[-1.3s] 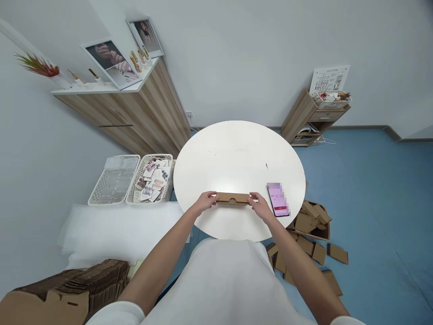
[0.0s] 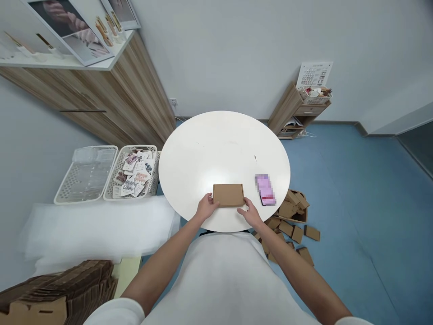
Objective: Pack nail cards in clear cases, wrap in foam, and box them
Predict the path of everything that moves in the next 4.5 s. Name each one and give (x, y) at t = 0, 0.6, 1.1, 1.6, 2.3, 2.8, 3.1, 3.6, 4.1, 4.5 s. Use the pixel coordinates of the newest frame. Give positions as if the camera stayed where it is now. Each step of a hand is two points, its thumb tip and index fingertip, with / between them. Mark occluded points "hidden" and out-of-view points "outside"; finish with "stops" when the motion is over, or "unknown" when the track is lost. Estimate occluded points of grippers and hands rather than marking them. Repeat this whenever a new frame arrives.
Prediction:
small brown cardboard box: (229, 195) (228, 197) (229, 198) (243, 202) (328, 221) (332, 224) hidden hidden hidden hidden
left hand: (218, 203)/(212, 195) (217, 206)/(214, 197) (217, 201)/(214, 196) (232, 202)/(226, 198) (328, 219)/(319, 209) (305, 220)/(293, 211) (262, 211)/(253, 206) (223, 218)/(220, 212) (172, 231)/(175, 223) (168, 227)/(169, 222)
right hand: (239, 210)/(244, 197) (241, 210)/(244, 202) (242, 206)/(245, 199) (261, 215)/(259, 203) (340, 240)/(344, 235) (328, 236)/(326, 229) (301, 222)/(296, 214) (260, 227)/(255, 221) (206, 228)/(207, 223) (198, 215)/(198, 213)

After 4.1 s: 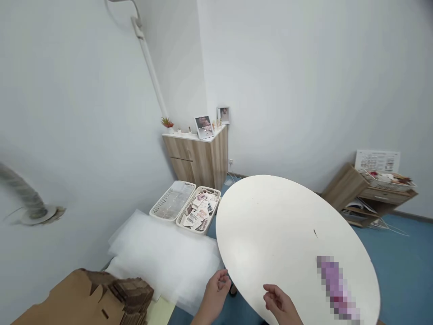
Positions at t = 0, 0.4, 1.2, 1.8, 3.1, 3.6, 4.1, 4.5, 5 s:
white card of pink nails: (203, 215) (203, 215) (203, 215) (203, 215) (202, 215) (198, 214) (216, 225) (246, 245) (291, 269)
left hand: (231, 277)/(229, 272) (228, 272)/(224, 269) (217, 251)/(213, 249) (197, 222)/(196, 219) (198, 221)/(199, 213) (194, 215)/(197, 210) (209, 224)/(211, 221) (239, 239)/(238, 233) (282, 253)/(280, 248)
right hand: (266, 294)/(263, 291) (259, 272)/(254, 271) (239, 251)/(235, 253) (206, 222)/(206, 219) (200, 216)/(206, 214) (200, 215)/(203, 209) (221, 222)/(223, 218) (256, 238)/(253, 238) (304, 266)/(299, 265)

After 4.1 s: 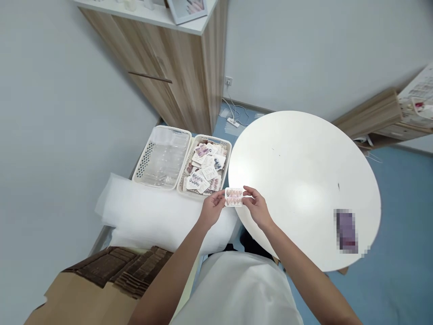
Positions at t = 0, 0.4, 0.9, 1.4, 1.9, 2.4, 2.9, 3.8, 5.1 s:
white card of pink nails: (234, 197) (280, 225) (337, 252) (343, 249) (343, 255) (344, 249) (345, 262) (342, 251) (285, 225)
left hand: (226, 199)/(227, 191) (273, 222)/(267, 209) (331, 241)/(322, 228) (344, 255)/(332, 245) (344, 254)/(329, 238) (343, 258)/(331, 249) (343, 255)/(334, 244) (343, 252)/(332, 244) (280, 236)/(278, 213)
right hand: (244, 198)/(244, 189) (297, 224)/(289, 218) (356, 254)/(345, 249) (360, 261)/(347, 254) (361, 252)/(346, 241) (363, 254)/(351, 244) (363, 255)/(347, 247) (355, 267)/(349, 237) (294, 236)/(290, 215)

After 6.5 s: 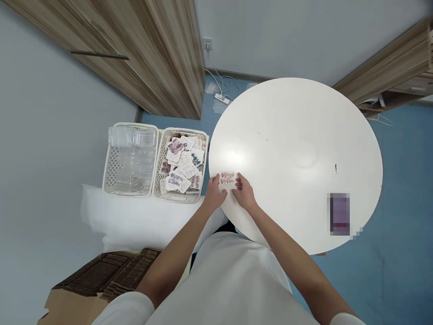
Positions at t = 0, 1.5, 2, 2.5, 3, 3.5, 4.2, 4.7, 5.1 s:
clear hinged plastic case: hidden hidden hidden hidden hidden (147, 181) (140, 191) (210, 214) (283, 239)
left hand: (224, 190)/(219, 174) (258, 245)/(253, 230) (237, 279)/(229, 263) (149, 248)/(147, 235) (133, 191)/(130, 182) (139, 178)/(142, 172) (129, 194)/(133, 188) (199, 215)/(201, 204) (272, 236)/(268, 223)
right hand: (234, 191)/(238, 173) (276, 230)/(270, 221) (257, 258)/(250, 247) (176, 236)/(175, 222) (148, 194)/(141, 184) (145, 189)/(152, 184) (146, 191)/(149, 176) (220, 216)/(221, 205) (301, 251)/(294, 234)

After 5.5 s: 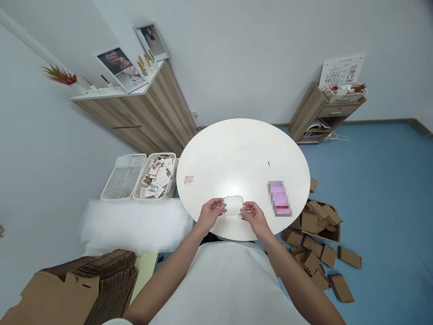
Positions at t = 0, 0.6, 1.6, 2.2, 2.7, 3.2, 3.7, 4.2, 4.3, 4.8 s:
clear hinged plastic case: (233, 207) (236, 208) (229, 208) (233, 203) (239, 195) (239, 198) (235, 196) (236, 199) (238, 202) (240, 201)
left hand: (225, 205)/(224, 201) (228, 206)/(227, 196) (224, 226)/(223, 195) (230, 217)/(228, 192) (236, 209)/(232, 185) (230, 203)/(230, 199) (228, 208)/(229, 203) (228, 211)/(229, 205) (229, 211)/(228, 205) (235, 210)/(233, 205)
right hand: (243, 211)/(244, 205) (241, 223)/(240, 207) (231, 224)/(231, 205) (236, 217)/(235, 199) (241, 207)/(242, 192) (245, 194)/(242, 189) (245, 187)/(240, 188) (242, 214)/(245, 206) (243, 214)/(245, 208) (247, 211)/(248, 206)

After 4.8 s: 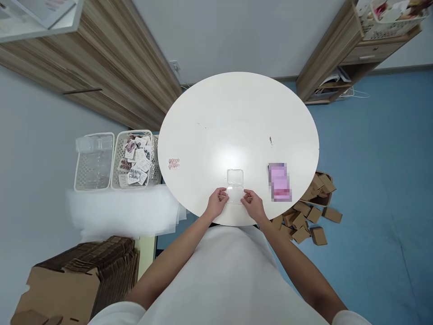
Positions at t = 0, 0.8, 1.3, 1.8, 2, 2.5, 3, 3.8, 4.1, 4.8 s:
white card of pink nails: (174, 163) (174, 163) (174, 163) (172, 164) (177, 164) (176, 165) (185, 176) (234, 196) stops
left hand: (229, 198)/(227, 191) (228, 204)/(223, 192) (192, 195)/(192, 187) (167, 173)/(166, 160) (171, 171)/(169, 156) (171, 171)/(171, 159) (181, 184)/(180, 167) (228, 205)/(230, 190) (228, 203)/(230, 188) (228, 204)/(224, 187)
right hand: (242, 199)/(243, 192) (243, 200)/(243, 190) (231, 189)/(233, 183) (186, 176)/(186, 168) (181, 171)/(182, 159) (181, 171)/(181, 158) (190, 186)/(191, 167) (240, 205)/(240, 189) (240, 202)/(239, 188) (242, 203)/(243, 187)

